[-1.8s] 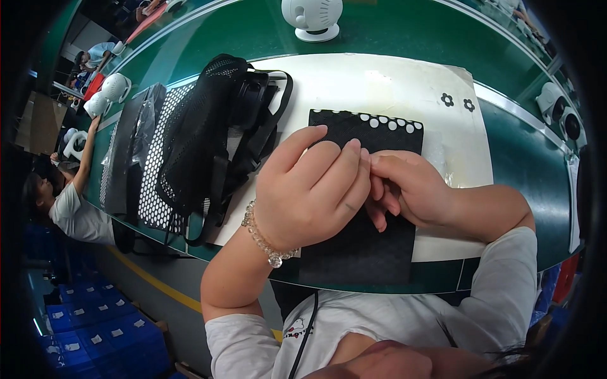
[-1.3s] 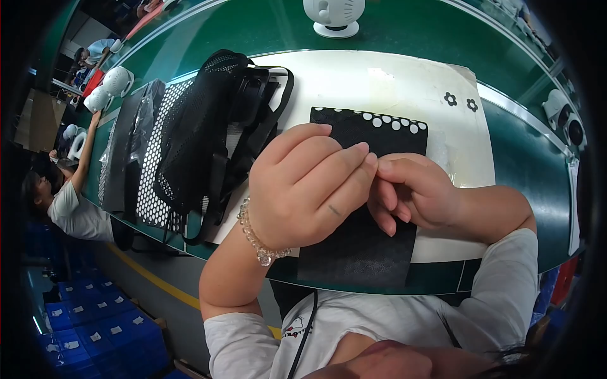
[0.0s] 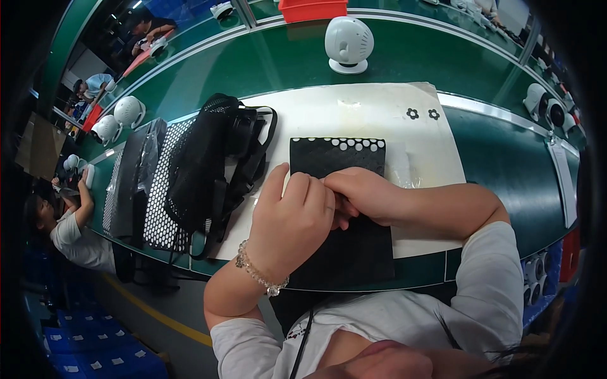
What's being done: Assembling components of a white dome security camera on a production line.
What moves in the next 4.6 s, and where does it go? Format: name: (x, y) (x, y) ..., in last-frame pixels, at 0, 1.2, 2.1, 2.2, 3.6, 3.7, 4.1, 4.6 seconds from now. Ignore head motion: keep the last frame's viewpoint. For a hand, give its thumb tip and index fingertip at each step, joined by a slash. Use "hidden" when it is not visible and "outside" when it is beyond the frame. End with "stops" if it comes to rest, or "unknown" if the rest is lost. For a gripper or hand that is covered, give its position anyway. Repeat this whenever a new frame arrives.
black sheet of adhesive pads: (341, 227) (341, 227) (341, 227) (341, 227) (351, 283) (357, 284) (357, 292) (377, 262)
white dome security camera: (348, 44) (348, 44) (415, 49) (416, 48) (368, 181) stops
left hand: (311, 198)/(316, 187) (323, 196)/(325, 191) (315, 153)/(294, 123) (316, 155)/(296, 125) (338, 266)/(331, 263) (343, 265)/(337, 262) (352, 262)/(352, 253) (361, 239)/(357, 227)
right hand: (322, 181)/(332, 206) (332, 179)/(350, 219) (399, 79)/(403, 70) (399, 79)/(404, 69) (379, 276)/(379, 275) (381, 271)/(385, 271) (379, 286)/(380, 306) (404, 125)/(405, 67)

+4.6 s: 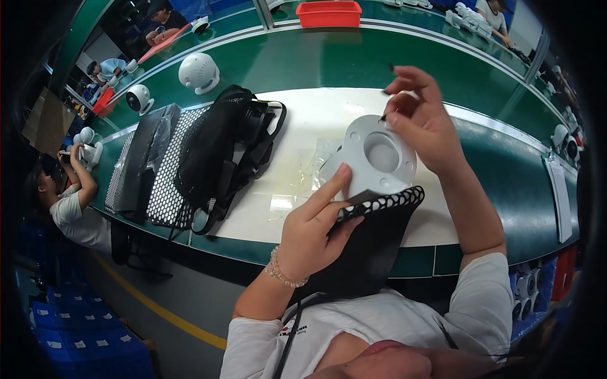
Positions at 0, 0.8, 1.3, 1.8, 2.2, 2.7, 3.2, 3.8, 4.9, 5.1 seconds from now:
black sheet of adhesive pads: (368, 242) (364, 248) (365, 253) (363, 258) (365, 253) (367, 248) (365, 250) (360, 261) (369, 243) (365, 245)
left hand: (354, 218)/(351, 204) (337, 237)/(348, 223) (343, 234)/(349, 221) (347, 232)/(350, 221) (352, 225)/(349, 217) (353, 222)/(347, 215) (348, 223)/(343, 216) (345, 224)/(345, 215) stops
right hand: (395, 117)/(396, 69) (396, 130)/(391, 75) (376, 149)/(370, 105) (384, 175)/(372, 152) (391, 193)/(394, 190) (397, 216)/(397, 186) (388, 211)/(380, 196) (370, 235)/(366, 226) (417, 183)/(414, 174) (416, 180)/(411, 170)

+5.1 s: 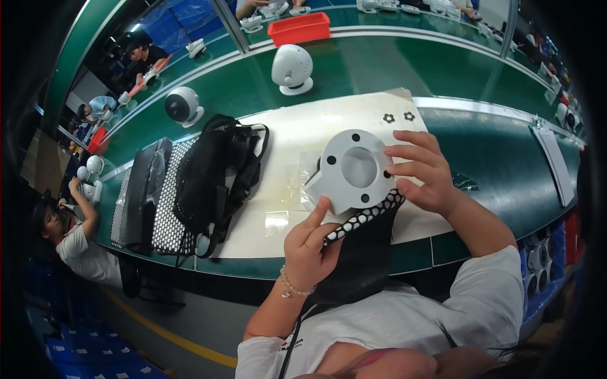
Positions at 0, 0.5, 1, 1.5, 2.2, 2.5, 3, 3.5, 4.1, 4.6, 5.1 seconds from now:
black sheet of adhesive pads: (360, 248) (357, 250) (360, 249) (359, 252) (358, 247) (357, 247) (358, 253) (349, 254) (341, 244) stops
white dome security camera: (351, 171) (353, 176) (401, 63) (401, 62) (461, 73) stops
white dome security camera: (292, 69) (292, 69) (292, 69) (292, 69) (356, 59) (361, 54) (331, 129) (343, 169) stops
left hand: (337, 235)/(335, 225) (338, 240)/(335, 230) (334, 243)/(333, 229) (335, 240)/(333, 228) (339, 239)/(337, 225) (338, 236)/(333, 224) (337, 236)/(331, 229) (311, 242)/(303, 237) (313, 235)/(306, 227) (309, 233)/(303, 224) (303, 229)/(302, 222)
right hand: (399, 179)/(392, 170) (350, 167)/(342, 151) (387, 80)/(393, 76) (401, 91)/(403, 91) (340, 98)/(344, 86) (356, 85)/(354, 74) (342, 98)/(341, 86) (378, 234)/(358, 203) (374, 209)/(360, 178) (377, 201)/(375, 191) (368, 209)/(374, 198)

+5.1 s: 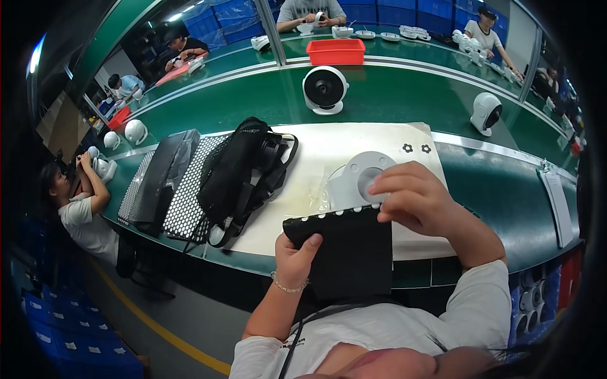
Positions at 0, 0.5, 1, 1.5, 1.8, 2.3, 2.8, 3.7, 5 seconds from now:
black sheet of adhesive pads: (348, 248) (347, 248) (343, 243) (347, 243) (347, 243) (346, 245) (352, 253) (351, 257) (357, 257)
left hand: (319, 232)/(318, 226) (314, 235)/(314, 229) (308, 233)/(307, 222) (309, 236)/(308, 223) (313, 240)/(309, 227) (313, 235)/(311, 226) (328, 246)/(323, 237) (329, 246)/(321, 243) (335, 248)/(324, 248)
right hand: (382, 218)/(388, 208) (386, 223)/(380, 206) (382, 231)/(369, 198) (374, 219)/(367, 196) (377, 214)/(372, 198) (380, 221)/(375, 206) (392, 192)/(389, 197) (386, 248)/(376, 254) (392, 161)/(393, 114)

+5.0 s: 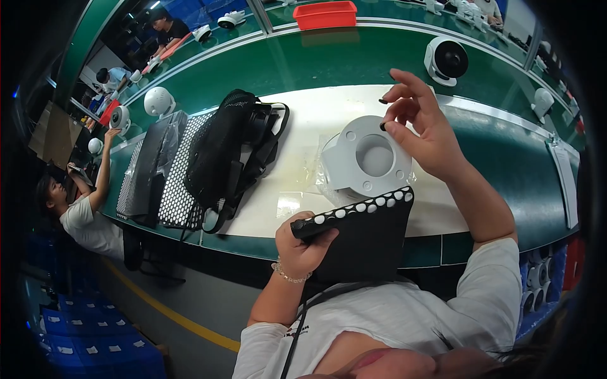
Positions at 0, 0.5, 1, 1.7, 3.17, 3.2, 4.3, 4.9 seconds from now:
white dome security camera: (366, 159) (366, 159) (366, 159) (366, 159) (366, 159) (366, 159) (376, 97) (413, 53)
left hand: (335, 227)/(323, 228) (340, 229)/(328, 229) (344, 228)/(330, 228) (348, 232)/(332, 234) (343, 231)/(330, 233) (344, 231)/(331, 232) (336, 233)/(326, 221) (337, 232)/(326, 218)
right hand: (395, 127)/(393, 73) (396, 130)/(384, 85) (375, 137)/(344, 111) (374, 187)/(374, 185) (412, 178)/(413, 170) (411, 177)/(411, 170) (387, 67)/(385, 74) (410, 83)/(411, 81)

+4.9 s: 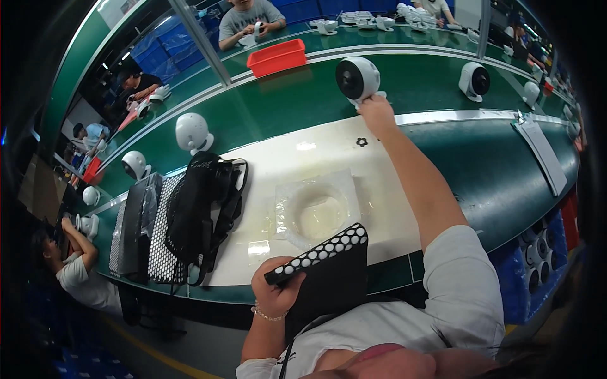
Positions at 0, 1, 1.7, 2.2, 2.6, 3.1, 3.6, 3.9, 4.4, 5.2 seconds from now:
black sheet of adhesive pads: (327, 275) (305, 216) (303, 212) (301, 210) (274, 206) (275, 225) (303, 280) (319, 276) (324, 287) (333, 285)
white dome security camera: (359, 81) (383, 82) stops
white dome security camera: (193, 133) (193, 133) (193, 133) (193, 133) (193, 133) (242, 124) (308, 203) (304, 210) stops
left hand: (304, 271)/(291, 261) (282, 179)/(279, 173) (290, 192)/(277, 174) (282, 183)/(274, 174) (250, 190)/(243, 177) (258, 203)/(261, 178) (283, 273)/(273, 263) (294, 267)/(283, 260) (313, 268)/(308, 264) (330, 272)/(322, 263)
right hand: (362, 112)/(363, 109) (293, 176)/(276, 174) (312, 174)/(322, 192) (295, 176)/(298, 188) (264, 142)/(261, 133) (267, 104)/(279, 98) (331, 162)/(329, 163) (340, 172)/(340, 150) (332, 262)/(328, 258) (337, 274)/(322, 277)

